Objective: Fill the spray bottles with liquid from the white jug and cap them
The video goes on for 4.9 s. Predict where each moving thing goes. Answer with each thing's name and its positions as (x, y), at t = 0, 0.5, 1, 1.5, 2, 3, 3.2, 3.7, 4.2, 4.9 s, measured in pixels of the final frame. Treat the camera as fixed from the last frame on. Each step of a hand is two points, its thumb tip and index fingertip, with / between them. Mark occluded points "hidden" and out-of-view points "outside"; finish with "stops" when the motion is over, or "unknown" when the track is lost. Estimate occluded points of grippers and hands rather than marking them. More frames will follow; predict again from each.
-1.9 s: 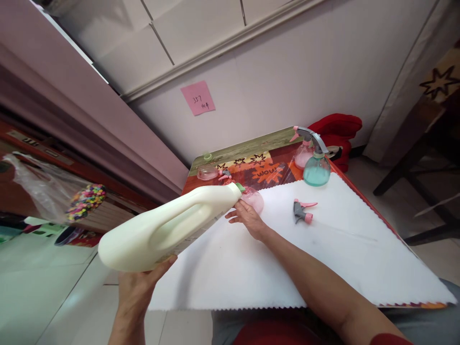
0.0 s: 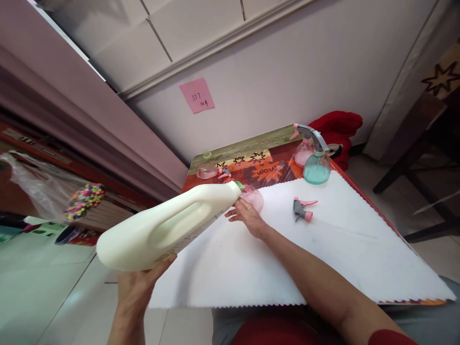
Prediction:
right hand: (234, 200)/(228, 201) (234, 200)/(228, 202) (234, 200)/(228, 202) (235, 200)/(228, 201) (235, 199)/(228, 201) (235, 199)/(228, 201) (235, 200)/(228, 202) (231, 211)/(224, 210) (230, 232)/(224, 228) (230, 215)/(226, 214)

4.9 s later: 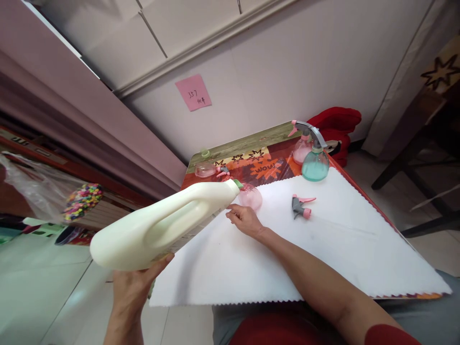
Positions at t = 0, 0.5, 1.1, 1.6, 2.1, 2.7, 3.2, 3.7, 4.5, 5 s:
right hand: (228, 213)/(224, 213) (256, 193)/(256, 200) (251, 208)/(250, 186) stops

